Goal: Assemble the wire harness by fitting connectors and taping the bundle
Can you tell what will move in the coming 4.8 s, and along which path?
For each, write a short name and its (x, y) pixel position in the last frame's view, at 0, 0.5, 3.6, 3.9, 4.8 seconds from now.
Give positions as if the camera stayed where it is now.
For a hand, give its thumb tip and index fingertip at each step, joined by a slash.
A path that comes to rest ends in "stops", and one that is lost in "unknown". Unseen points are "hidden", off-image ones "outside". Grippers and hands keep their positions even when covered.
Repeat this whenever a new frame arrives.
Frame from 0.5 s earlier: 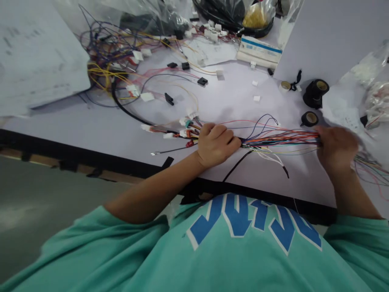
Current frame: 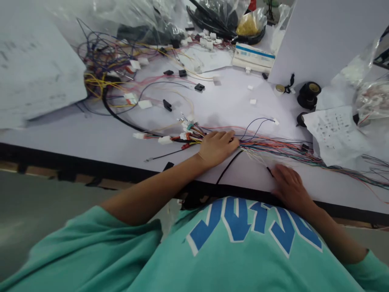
multicolored wire harness: (241, 144) (241, 141) (241, 140) (241, 139) (228, 133)
white connector on blue wires: (276, 122) (276, 122) (205, 70) (192, 94) (190, 100)
left hand: (230, 141)/(235, 143) (232, 139)/(238, 137) (205, 63)/(206, 61) (186, 86)/(194, 86) (194, 98)/(194, 98)
right hand: (275, 189)/(272, 173) (300, 201)/(293, 200) unknown

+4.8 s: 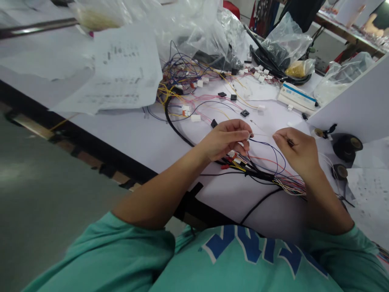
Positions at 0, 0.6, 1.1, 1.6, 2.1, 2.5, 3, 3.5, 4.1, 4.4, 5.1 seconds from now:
white connector on blue wires: (248, 139) (251, 144) (250, 147) (249, 145) (250, 145) (249, 146) (252, 146) (252, 147) (253, 146) (251, 146) (251, 150)
left hand: (251, 137)/(249, 134) (258, 138)/(252, 145) (251, 139)/(253, 144) (251, 137)/(253, 144) (254, 137)/(251, 144) (251, 138)/(252, 145) (250, 140)/(254, 145) (256, 139)/(251, 144) (260, 139)/(253, 143) (255, 137)/(253, 142) (254, 142)/(251, 147)
right hand: (275, 134)/(273, 144) (265, 143)/(262, 149) (264, 146)/(261, 151) (259, 146)/(257, 151) (262, 147)/(258, 151) (261, 146)/(258, 150) (257, 147)/(258, 152) (258, 140)/(258, 150) (259, 143)/(255, 146) (266, 144)/(264, 150) (258, 152)/(255, 155)

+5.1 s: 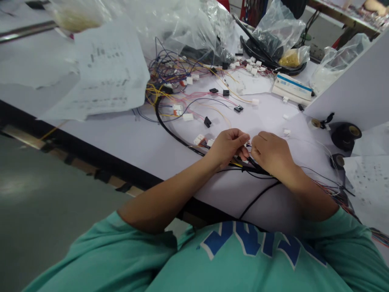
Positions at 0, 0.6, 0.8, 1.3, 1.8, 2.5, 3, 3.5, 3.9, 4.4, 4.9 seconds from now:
multicolored wire harness: (269, 172) (269, 172) (270, 171) (270, 171) (266, 172) (270, 173) (256, 171) (267, 173) (262, 173) (264, 178) (261, 178)
white connector on blue wires: (247, 145) (246, 145) (246, 136) (232, 123) (228, 128) (226, 129) (229, 134) (232, 139) (228, 150) (226, 159) (224, 158)
left hand: (249, 137)/(246, 142) (248, 137)/(247, 143) (247, 128)/(245, 133) (232, 119)/(231, 121) (227, 125)/(231, 125) (236, 128)/(227, 126) unknown
right hand: (254, 146)/(251, 150) (251, 144)/(252, 149) (249, 140)/(248, 140) (265, 156)/(268, 162) (308, 150)/(300, 145) (319, 190)/(311, 178) (345, 200)/(337, 193) (342, 205)/(333, 202) (343, 211)/(337, 210) (337, 208)/(333, 208) (333, 203)/(328, 199)

